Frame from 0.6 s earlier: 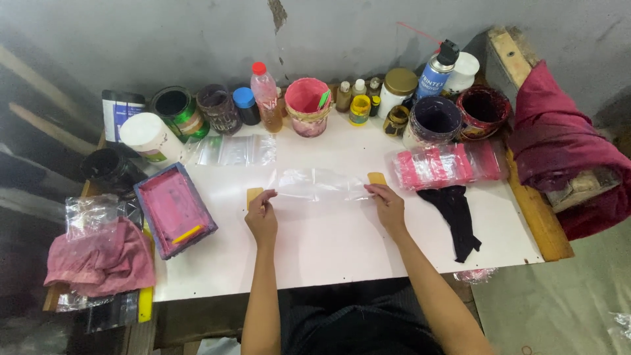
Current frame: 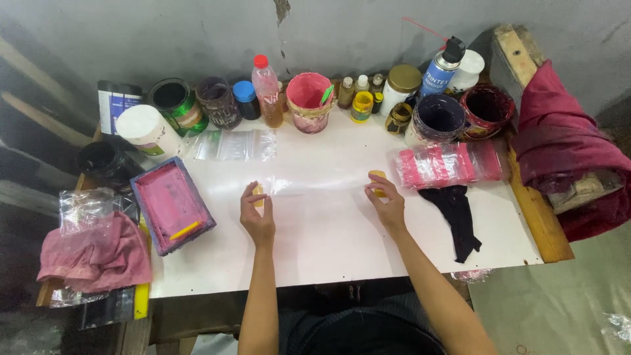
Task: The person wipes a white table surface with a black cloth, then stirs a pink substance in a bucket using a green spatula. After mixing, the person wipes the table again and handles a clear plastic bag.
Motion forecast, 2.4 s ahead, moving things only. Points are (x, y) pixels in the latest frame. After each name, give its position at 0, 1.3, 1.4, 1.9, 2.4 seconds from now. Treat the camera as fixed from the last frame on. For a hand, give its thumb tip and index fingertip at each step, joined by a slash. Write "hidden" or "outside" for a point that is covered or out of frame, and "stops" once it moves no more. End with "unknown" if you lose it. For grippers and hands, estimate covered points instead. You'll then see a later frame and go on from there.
clear plastic bag strip: (317, 181) (324, 169) (324, 169) (323, 176) (325, 175)
left hand: (267, 195)/(266, 196) (277, 180)/(275, 170) (277, 181)/(277, 170) stops
right hand: (366, 189)/(366, 186) (374, 177)/(371, 164) (374, 177)/(371, 164) (373, 184)/(367, 169) (374, 183)/(369, 169)

